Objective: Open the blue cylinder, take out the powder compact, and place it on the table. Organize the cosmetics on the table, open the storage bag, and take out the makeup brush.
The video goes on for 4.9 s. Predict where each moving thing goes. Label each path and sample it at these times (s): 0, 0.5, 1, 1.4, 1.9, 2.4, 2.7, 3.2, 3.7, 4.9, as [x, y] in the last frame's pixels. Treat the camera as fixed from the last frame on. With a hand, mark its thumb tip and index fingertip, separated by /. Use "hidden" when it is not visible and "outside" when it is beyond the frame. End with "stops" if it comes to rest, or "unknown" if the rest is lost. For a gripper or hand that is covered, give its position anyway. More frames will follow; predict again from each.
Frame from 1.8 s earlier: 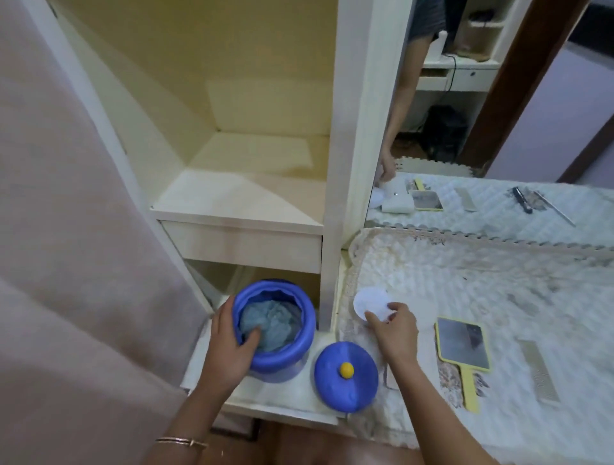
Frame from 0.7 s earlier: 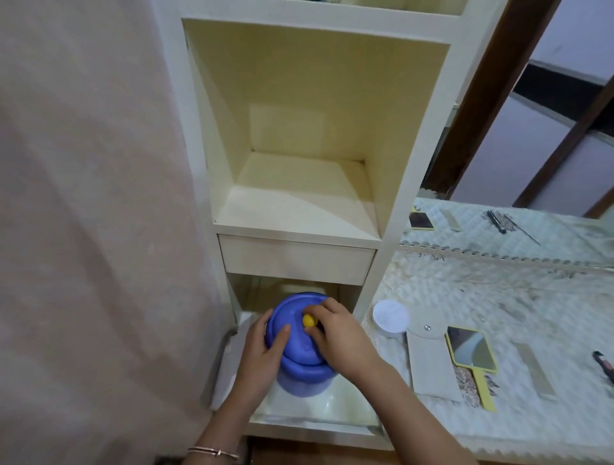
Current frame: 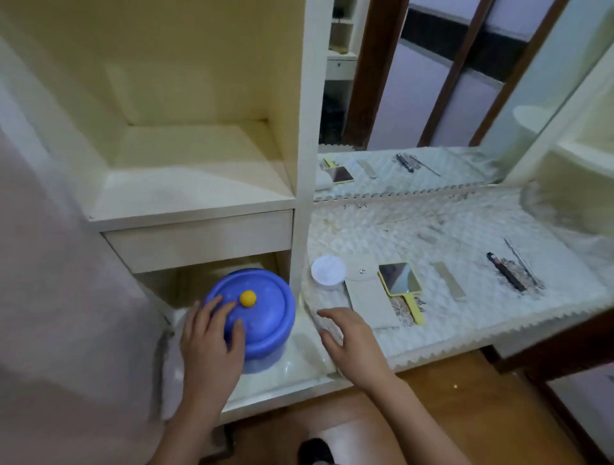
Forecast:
round white powder compact: [328, 270] [328, 270] [328, 270] [328, 270] [347, 267] [418, 254] [438, 252] [457, 250] [500, 231] [484, 253]
white snap-flap storage pouch: [368, 292] [368, 292] [374, 291] [373, 280] stops
yellow hand mirror: [402, 286] [402, 286] [401, 282] [406, 276] [407, 262] [405, 274] stops
left hand: [235, 319]/[232, 309] [374, 320]/[361, 303] [383, 306]/[350, 290] [367, 281]/[347, 271] [368, 274]/[326, 259] [438, 266]/[399, 235] [453, 271]/[405, 243] [463, 274]/[444, 256] [488, 229]/[479, 247] [507, 273]/[470, 270]
right hand: [318, 328]/[315, 312] [419, 327]/[411, 318] [412, 298]/[413, 286] [424, 292]/[425, 286] [404, 264]/[401, 253] [417, 262]/[405, 245] [431, 261]/[432, 243] [449, 266]/[443, 232] [506, 243]/[491, 208] [464, 230]/[463, 236]

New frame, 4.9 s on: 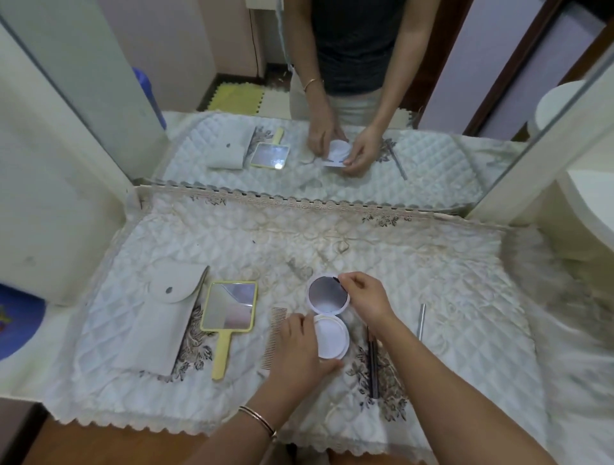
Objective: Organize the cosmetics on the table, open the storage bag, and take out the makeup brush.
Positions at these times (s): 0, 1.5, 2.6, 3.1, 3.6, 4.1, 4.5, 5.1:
black cosmetic pencil: [373, 364] [393, 344] [383, 351] stops
slim silver lip brush: [421, 321] [421, 321] [393, 323] [450, 381] [423, 359] [412, 341] stops
small silver brush cap: hidden hidden [393, 309] [418, 331] [409, 337] [399, 343] [392, 348] hidden
left hand: [347, 364]/[317, 334] [377, 347]/[374, 329] [385, 296]/[389, 291] [420, 313]/[419, 312] [403, 328]/[398, 323] [341, 328]/[340, 325] [187, 330]/[184, 316] [170, 312]/[165, 283]
right hand: [340, 275]/[337, 282] [398, 359]/[383, 344] [395, 340]/[390, 331] [447, 372]/[443, 365] [426, 342]/[422, 335] [406, 332]/[402, 320] [289, 323]/[286, 314] [199, 292]/[188, 282]

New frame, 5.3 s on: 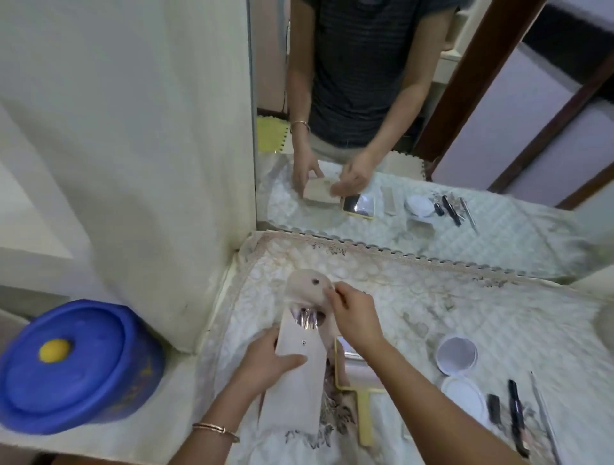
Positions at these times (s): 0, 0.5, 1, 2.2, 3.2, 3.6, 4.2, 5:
white snap-flap storage pouch: [297, 369] [296, 377] [312, 406] [236, 423] [208, 459] [238, 456] [298, 463] [252, 397]
silver-handled makeup brush: hidden hidden hidden hidden [303, 381] [291, 405] [291, 377] [291, 350]
left hand: [307, 358]/[299, 337] [306, 368]/[303, 351] [315, 388]/[314, 368] [238, 403]/[232, 396] [211, 418]/[206, 415] [247, 420]/[246, 402] [276, 365]/[295, 372] [246, 346]/[241, 334]
right hand: [328, 288]/[328, 308] [341, 287]/[336, 286] [319, 347]/[318, 330] [304, 324]/[302, 307] [308, 311]/[309, 315] [282, 286]/[276, 273] [291, 390]/[287, 391] [289, 368]/[292, 357]

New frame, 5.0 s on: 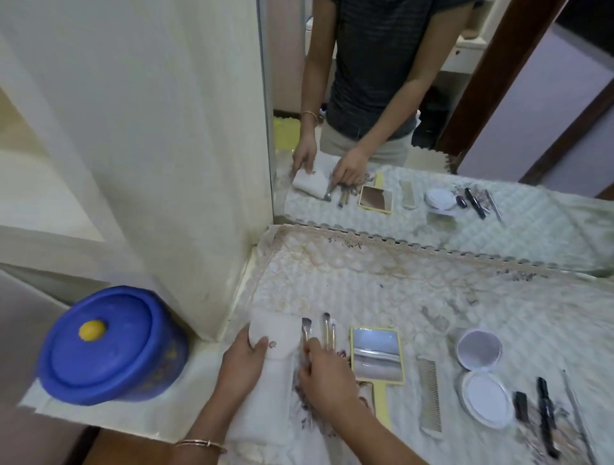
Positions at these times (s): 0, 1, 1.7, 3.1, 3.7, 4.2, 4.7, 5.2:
white snap-flap storage pouch: [267, 379] [289, 360] stops
pale comb: [430, 396] [430, 396] [430, 396] [430, 396] [430, 396] [429, 374] [421, 383] [418, 388]
silver-handled makeup brush: [327, 336] [325, 367] [344, 364] stops
silver-handled makeup brush: [307, 340] [316, 366] [315, 378] [332, 364] stops
thin silver makeup brush: [333, 337] [337, 352] [339, 367] [357, 369] stops
left hand: [263, 335]/[259, 324] [317, 383]/[314, 361] [320, 371]/[323, 348] [318, 379]/[290, 323] [345, 399]/[336, 370] [361, 383]/[352, 369] [380, 405]/[367, 380] [436, 418]/[413, 376]
right hand: [305, 357]/[308, 347] [331, 370]/[327, 368] [336, 377]/[337, 365] [323, 372]/[319, 361] [373, 381]/[374, 373] [410, 386]/[414, 361] [424, 381]/[428, 356] [446, 402]/[471, 358]

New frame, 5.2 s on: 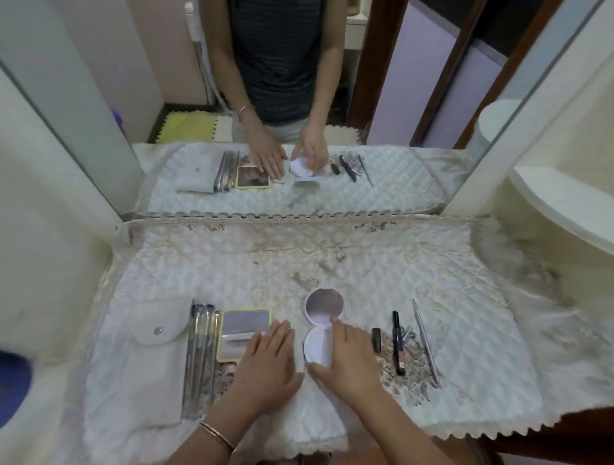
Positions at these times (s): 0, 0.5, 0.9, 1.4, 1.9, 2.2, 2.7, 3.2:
black cosmetic pencil: [397, 342] [402, 341] [381, 337] [368, 345] [388, 326] [388, 326] [388, 326] [379, 349]
small black pencil cap: [376, 339] [376, 339] [356, 343] [352, 347] [348, 341] [348, 341] hidden hidden
slim silver lip brush: [425, 341] [425, 341] [425, 341] [425, 341] [425, 342] [425, 343] [381, 354] [370, 351]
left hand: [301, 371]/[289, 339] [375, 351]/[365, 322] [355, 363]/[356, 353] [359, 356]/[354, 337] [405, 342]/[413, 322] [401, 346]/[395, 332] [371, 354]/[363, 348] [355, 361]/[349, 345]
right hand: [306, 354]/[331, 309] [396, 331]/[399, 324] [380, 349]/[384, 342] [369, 346]/[367, 337] [421, 331]/[425, 326] [422, 335]/[421, 326] [382, 343]/[377, 329] [362, 358]/[353, 325]

